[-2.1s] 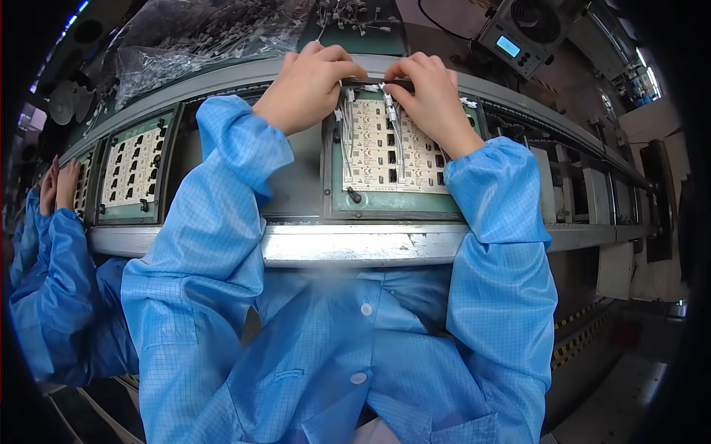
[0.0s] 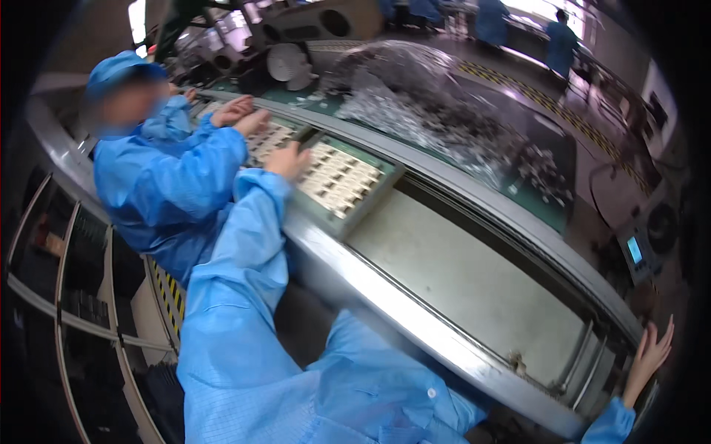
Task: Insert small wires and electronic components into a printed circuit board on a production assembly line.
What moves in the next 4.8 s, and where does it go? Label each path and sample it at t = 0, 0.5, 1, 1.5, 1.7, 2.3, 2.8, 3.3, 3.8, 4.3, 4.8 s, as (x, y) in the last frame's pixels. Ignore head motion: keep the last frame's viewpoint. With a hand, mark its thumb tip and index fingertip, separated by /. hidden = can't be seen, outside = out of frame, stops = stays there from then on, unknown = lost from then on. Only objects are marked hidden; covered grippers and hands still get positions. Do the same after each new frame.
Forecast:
short wire with white connectors: hidden hidden hidden (437, 124) (425, 133) (374, 117) (366, 133) (364, 139) (358, 138) stops
short wire with white connectors: hidden hidden hidden hidden hidden (414, 96) (368, 121) (356, 129) (361, 133) stops
left hand: (310, 150)/(295, 145) (311, 154)/(318, 142) (390, 129)/(396, 123) (394, 129)/(402, 123) (419, 124)/(425, 119) (410, 83)/(415, 79) (362, 118)/(369, 115) (339, 143)/(340, 140) (342, 148)/(343, 148) stops

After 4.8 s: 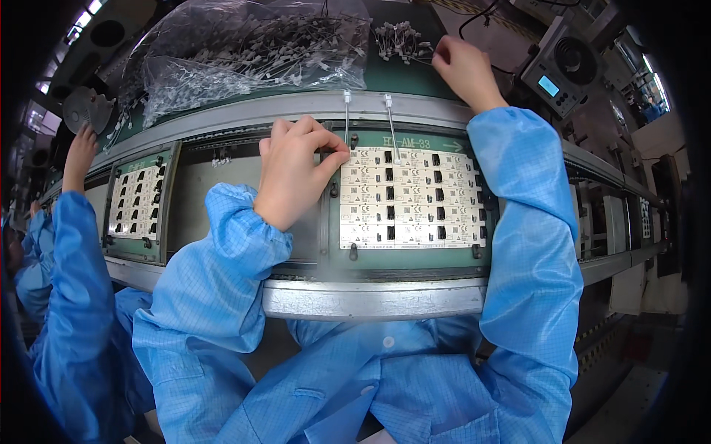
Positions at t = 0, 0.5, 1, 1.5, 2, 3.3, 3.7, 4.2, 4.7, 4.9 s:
short wire with white connectors: (425, 50) (461, 60) (479, 98) (439, 128) stops
short wire with white connectors: hidden hidden hidden hidden (367, 75) (347, 136) (354, 137) (361, 136) (354, 139) (352, 145)
short wire with white connectors: hidden hidden hidden hidden hidden hidden hidden (418, 62) (465, 52) (499, 59)
left hand: (340, 156)/(338, 153) (344, 168)/(341, 164) (372, 62)/(375, 52) (381, 35)/(387, 32) (355, 81)/(354, 68) (349, 162)/(349, 155) (355, 174)/(353, 167) (340, 178)/(342, 175) (339, 195)/(343, 182) (350, 188)/(348, 173)
right hand: (437, 55)/(442, 50) (487, 61)/(486, 58) (487, 113)/(490, 107) (449, 164)/(451, 159) (454, 165)/(456, 162) (460, 164)/(458, 159) (454, 99)/(447, 88) (434, 75)/(434, 72) (503, 54)/(495, 48) (544, 73)/(532, 60)

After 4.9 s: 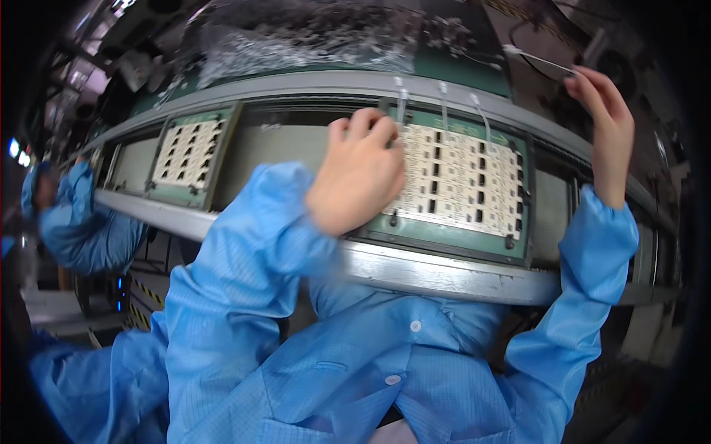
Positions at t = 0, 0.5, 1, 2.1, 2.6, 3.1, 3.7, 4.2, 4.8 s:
short wire with white connectors: (541, 60) hidden (554, 70) (440, 124) (440, 122) (442, 118) hidden hidden hidden
short wire with white connectors: hidden hidden hidden (406, 57) (393, 87) (392, 104) (408, 101) (418, 99) (434, 100)
left hand: (393, 163)/(392, 149) (579, 309)/(588, 258) (418, 44)/(427, 35) (386, 84)/(386, 72) (379, 104)/(385, 88) (386, 114)/(384, 104) (438, 148)/(432, 142) (435, 160)/(429, 157) (451, 135)/(445, 129)

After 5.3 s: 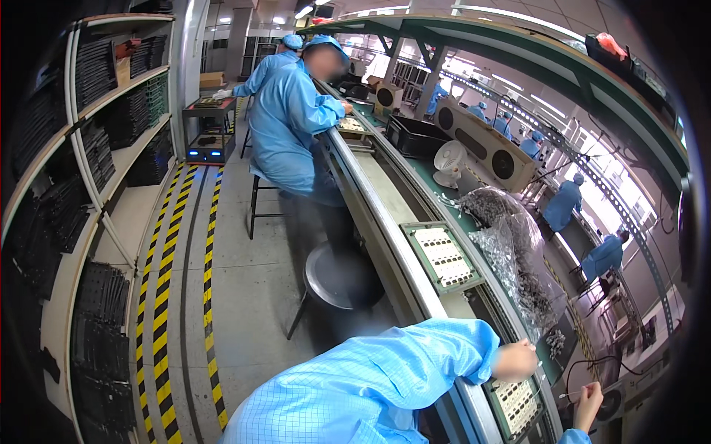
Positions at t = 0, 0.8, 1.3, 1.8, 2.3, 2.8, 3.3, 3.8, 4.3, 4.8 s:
short wire with white connectors: (535, 365) (532, 349) (553, 339) (539, 352) (524, 364) stops
short wire with white connectors: (570, 394) (564, 386) (562, 398) (565, 395) (568, 391) (565, 389) (563, 390) (568, 389) (556, 404) (547, 403)
left hand: (519, 374)/(522, 371) (515, 384)/(520, 381) (540, 349)/(545, 345) (534, 357)/(542, 354) (502, 374)/(509, 374) (497, 373)/(501, 372) (496, 374)/(500, 374) (513, 392)/(519, 389) (544, 344)/(549, 340) (571, 317)/(571, 315)
right hand: (585, 386)/(584, 392) (572, 400)/(571, 395) (569, 413)/(567, 406) (563, 416)/(561, 411) (568, 406)/(568, 402) (566, 405)/(564, 401) (563, 403)/(561, 400) (562, 403)/(561, 403) (549, 415)/(550, 415) (541, 413)/(543, 413)

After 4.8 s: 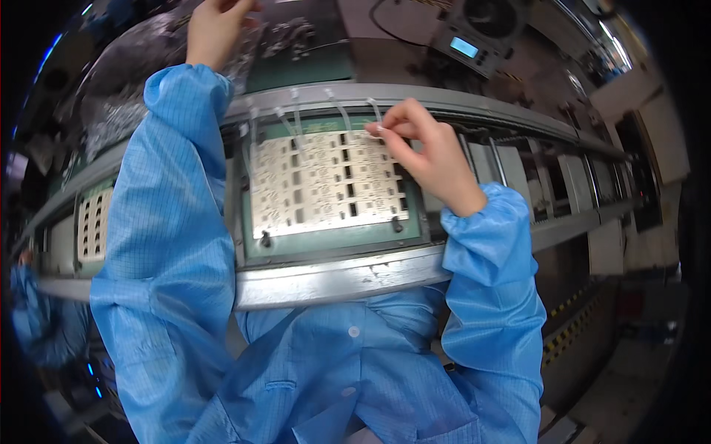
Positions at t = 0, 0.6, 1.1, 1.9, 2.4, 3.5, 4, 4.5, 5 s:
short wire with white connectors: (377, 113) (355, 125) (339, 109) (336, 103) hidden hidden hidden hidden hidden
short wire with white connectors: hidden (241, 139) (233, 147) (232, 146) hidden hidden hidden (186, 118) hidden
left hand: (257, 3)/(258, 2) (230, 166)/(230, 153) (204, 161)/(208, 151) (215, 164)/(214, 151) (199, 167)/(205, 154) (274, 153)/(257, 159) (245, 131)/(230, 138) (209, 136)/(202, 129) (224, 121)/(214, 121)
right hand: (388, 135)/(392, 129) (375, 156)/(377, 152) (351, 154)/(355, 153) (343, 148)/(347, 143) (355, 167)/(357, 163) (467, 161)/(454, 159) (439, 172)/(418, 168) (406, 83)/(404, 85) (326, 43)/(317, 33)

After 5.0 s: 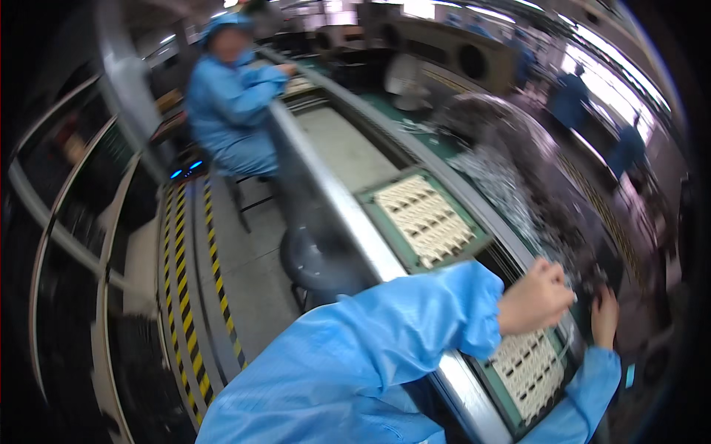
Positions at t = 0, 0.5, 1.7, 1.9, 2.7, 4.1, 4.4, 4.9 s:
short wire with white connectors: hidden hidden (570, 305) (562, 318) (542, 293) stops
short wire with white connectors: hidden hidden (611, 324) (591, 344) (573, 368) stops
left hand: (558, 310)/(557, 305) (562, 306)/(557, 302) (562, 313)/(559, 308) (558, 317)/(559, 310) (550, 357)/(546, 352) (546, 352)/(542, 347) stops
right hand: (594, 299)/(597, 286) (595, 280)/(596, 277) (623, 342)/(620, 343) (604, 366)/(602, 366) (581, 383)/(579, 384) (575, 387)/(576, 384) stops

